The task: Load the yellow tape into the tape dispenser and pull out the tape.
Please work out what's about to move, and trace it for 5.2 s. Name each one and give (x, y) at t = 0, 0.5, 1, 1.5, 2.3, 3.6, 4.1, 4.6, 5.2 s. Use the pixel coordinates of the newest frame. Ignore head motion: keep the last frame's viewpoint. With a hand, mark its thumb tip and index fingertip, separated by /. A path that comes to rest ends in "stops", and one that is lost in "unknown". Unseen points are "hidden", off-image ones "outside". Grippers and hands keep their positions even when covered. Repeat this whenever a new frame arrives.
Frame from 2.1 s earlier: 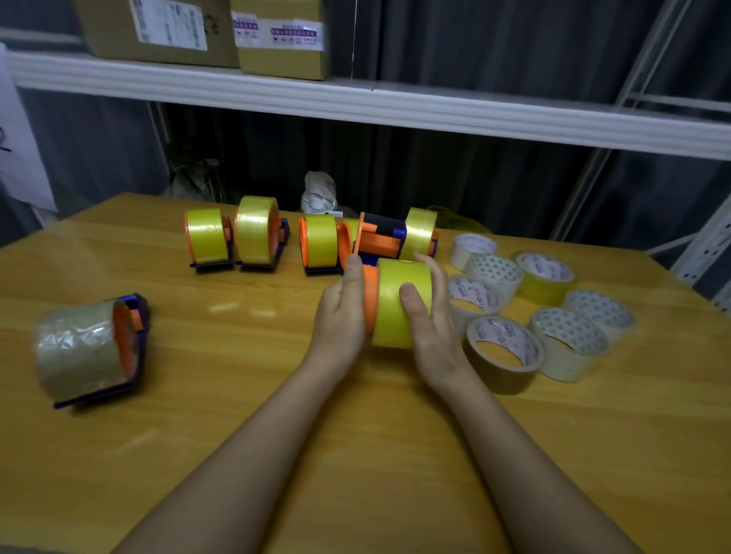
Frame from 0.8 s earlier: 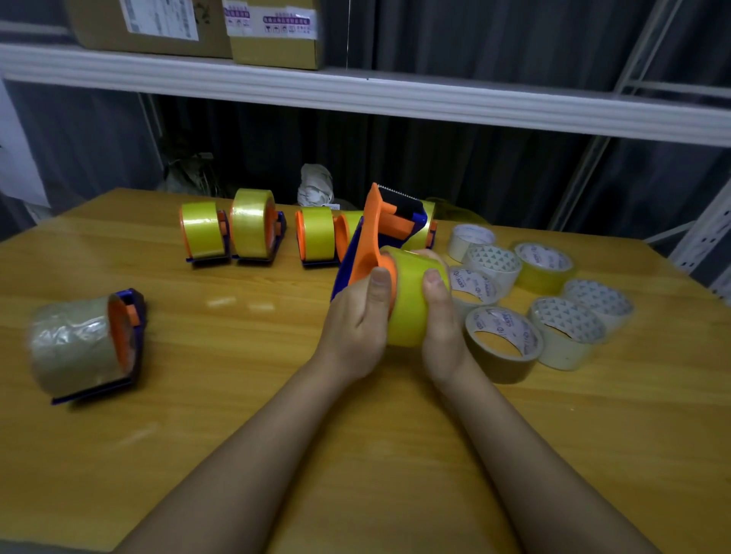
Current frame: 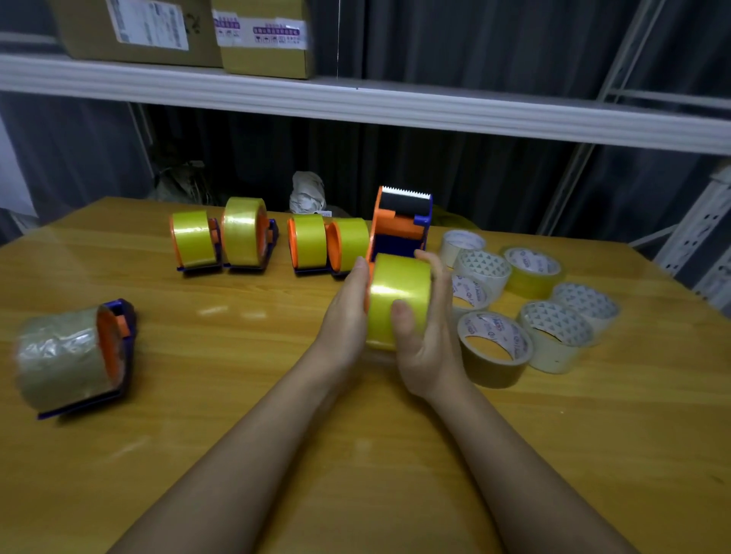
yellow tape roll: (399, 299) (402, 296) (398, 294) (387, 293) (389, 290) (375, 299) (385, 303) (377, 303) (379, 309)
orange and blue tape dispenser: (388, 248) (389, 252) (390, 252) (382, 258) (384, 241) (371, 295) (375, 333) (368, 332) (369, 339)
left hand: (362, 258)/(401, 265) (382, 246)/(404, 252) (386, 248)/(403, 258) (354, 249)/(405, 275) (359, 250)/(401, 264) (354, 255)/(386, 266) (359, 257)/(393, 273) (354, 259)/(388, 271) (361, 260)/(390, 278)
right hand: (395, 290)/(409, 251) (404, 278)/(413, 245) (374, 304)/(409, 240) (360, 322)/(397, 242) (383, 306)/(406, 244) (365, 325)/(389, 246) (391, 298)/(392, 255) (382, 294)/(395, 248) (394, 278)/(390, 263)

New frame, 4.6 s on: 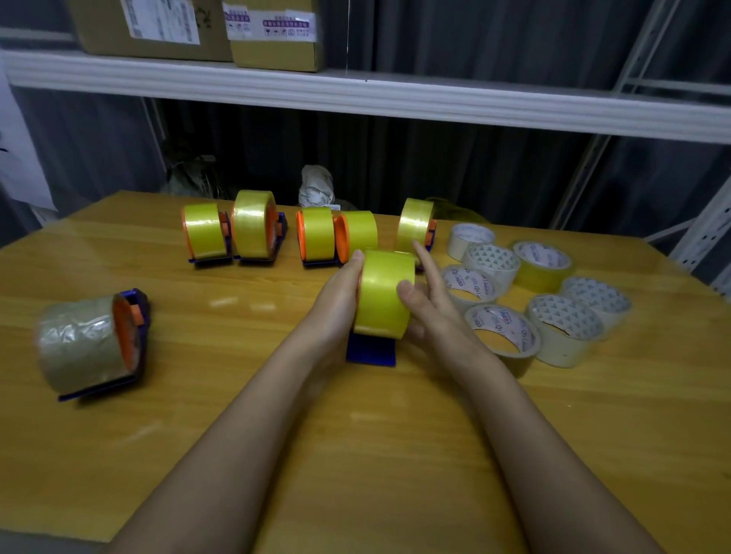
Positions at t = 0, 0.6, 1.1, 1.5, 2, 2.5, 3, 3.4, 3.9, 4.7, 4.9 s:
yellow tape roll: (384, 294) (386, 299) (377, 296) (381, 300) (388, 311) (381, 298) (403, 303) (385, 300) (389, 306) (385, 303) (381, 303)
orange and blue tape dispenser: (375, 322) (376, 329) (373, 325) (374, 332) (375, 338) (374, 325) (368, 275) (366, 319) (364, 304) (359, 301) (356, 301)
left hand: (361, 250)/(395, 262) (369, 251)/(398, 269) (357, 254)/(384, 266) (364, 256)/(390, 270) (377, 263)/(403, 281) (361, 255)/(391, 270) (387, 264)/(385, 252) (367, 247)/(370, 253) (375, 260)/(375, 253) (370, 257)/(370, 249) (365, 256)/(366, 247)
right hand: (389, 283)/(402, 239) (401, 268)/(398, 254) (365, 331)/(384, 247) (372, 315)/(393, 251) (405, 261)/(389, 286) (376, 314)/(386, 250) (420, 278)/(417, 272) (388, 309)/(385, 272) (407, 289)/(402, 271) (397, 303)/(399, 281) (396, 300)/(395, 281)

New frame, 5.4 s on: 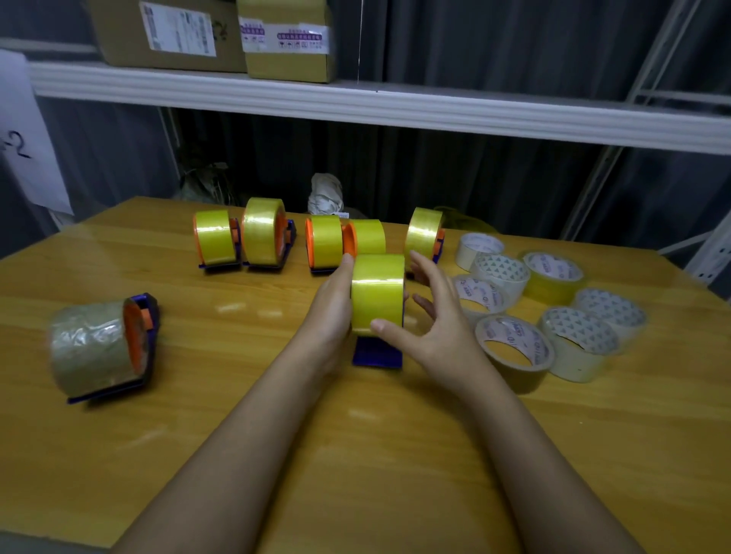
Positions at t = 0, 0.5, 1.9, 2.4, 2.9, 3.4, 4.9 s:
yellow tape roll: (378, 294) (400, 289) (400, 295) (413, 278) (382, 298) (378, 306) (380, 306)
orange and blue tape dispenser: (377, 328) (421, 316) (426, 314) (409, 318) (369, 283) (333, 287) (329, 289)
left hand: (351, 251)/(386, 264) (378, 253)/(384, 246) (379, 275)/(377, 270) (399, 275)/(405, 269) (384, 281)/(386, 269) (364, 264)/(361, 298) (372, 273)/(372, 299)
right hand: (368, 324)/(407, 248) (379, 316)/(422, 237) (378, 327)/(421, 243) (397, 302)/(444, 227) (404, 293)/(407, 274) (406, 295)/(403, 282) (401, 299)/(402, 296)

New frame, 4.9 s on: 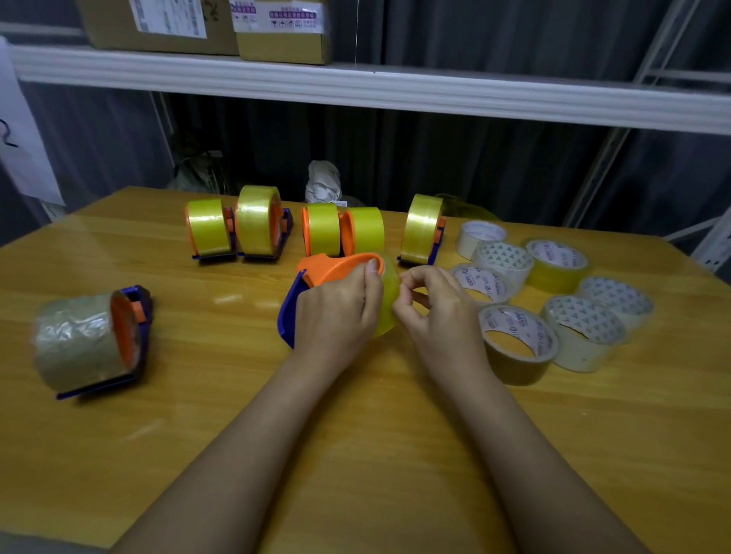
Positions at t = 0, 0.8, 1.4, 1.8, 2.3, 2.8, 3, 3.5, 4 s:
left hand: (370, 263)/(370, 291) (361, 257)/(358, 291) (355, 258)/(354, 293) (364, 260)/(359, 293) (361, 260)/(357, 291) (376, 265)/(369, 298) (368, 261)/(364, 294) (374, 264)/(369, 299) (356, 254)/(355, 296)
right hand: (401, 289)/(402, 287) (404, 280)/(398, 278) (399, 279)/(395, 268) (402, 278)/(397, 277) (408, 269)/(402, 261) (411, 274)/(402, 280) (432, 262)/(418, 265) (414, 269)/(408, 277) (439, 252)/(427, 257)

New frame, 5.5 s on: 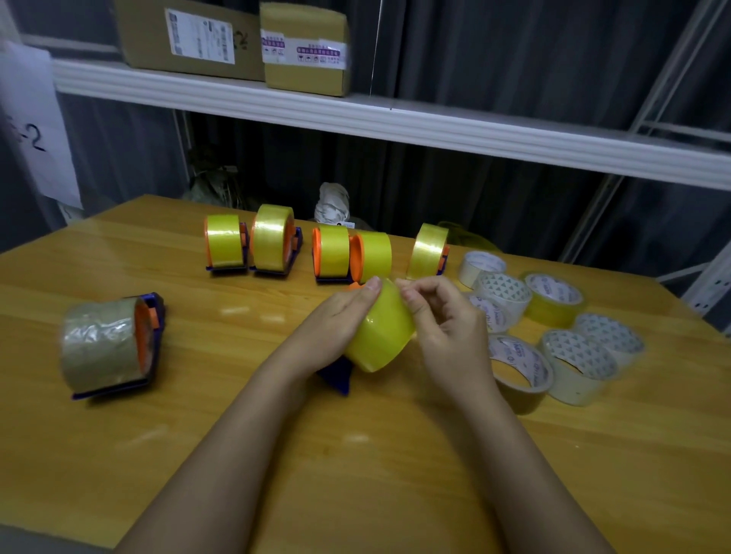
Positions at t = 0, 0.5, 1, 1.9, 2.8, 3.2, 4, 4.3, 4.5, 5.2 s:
yellow tape roll: (379, 324) (377, 331) (365, 359) (362, 359) (353, 358) (359, 343) (388, 347) stops
orange and blue tape dispenser: (347, 337) (364, 368) (354, 385) (360, 378) (368, 370) (394, 321) (395, 303) stops
left hand: (385, 277)/(410, 304) (361, 285)/(390, 299) (347, 313)/(375, 328) (341, 324)/(362, 335) (325, 323)/(351, 332) (329, 283)/(364, 304) (379, 315)/(379, 330) (385, 324)/(380, 336) (386, 321)/(380, 332) (386, 319)/(382, 330)
right hand: (405, 290)/(397, 288) (346, 382)/(398, 282) (340, 381)/(384, 318) (340, 382)/(389, 327) (338, 380)/(396, 305) (331, 400)/(408, 288) (415, 312)/(404, 310) (422, 314)/(412, 320) (425, 305)/(408, 316) (417, 313)/(410, 311)

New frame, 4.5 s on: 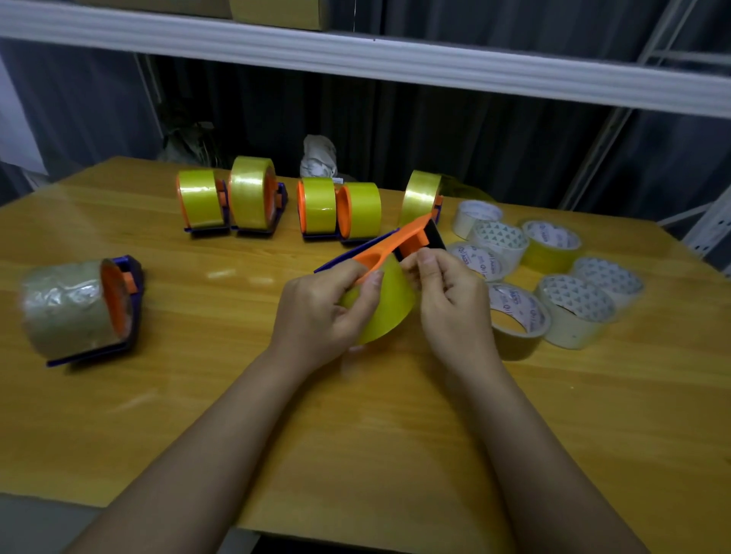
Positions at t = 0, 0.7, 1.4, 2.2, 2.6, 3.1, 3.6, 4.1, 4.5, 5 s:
orange and blue tape dispenser: (379, 252) (384, 252) (396, 253) (387, 247) (397, 251) (397, 250) (390, 246) (391, 247) (391, 236) (377, 244)
left hand: (374, 269)/(369, 283) (374, 267)/(372, 281) (414, 293)/(403, 301) (392, 287)/(388, 285) (400, 288)/(389, 289) (413, 296)/(403, 286) (421, 278)/(401, 272) (411, 282)/(395, 252) (402, 245)/(403, 249) (372, 257)/(408, 272)
right hand: (416, 253)/(399, 265) (408, 262)/(400, 260) (436, 260)/(428, 263) (409, 256)/(408, 252) (423, 257)/(416, 261) (434, 253)/(431, 260) (420, 258)/(416, 265) (430, 255)/(424, 257) (423, 237)/(418, 241) (402, 236)/(396, 227)

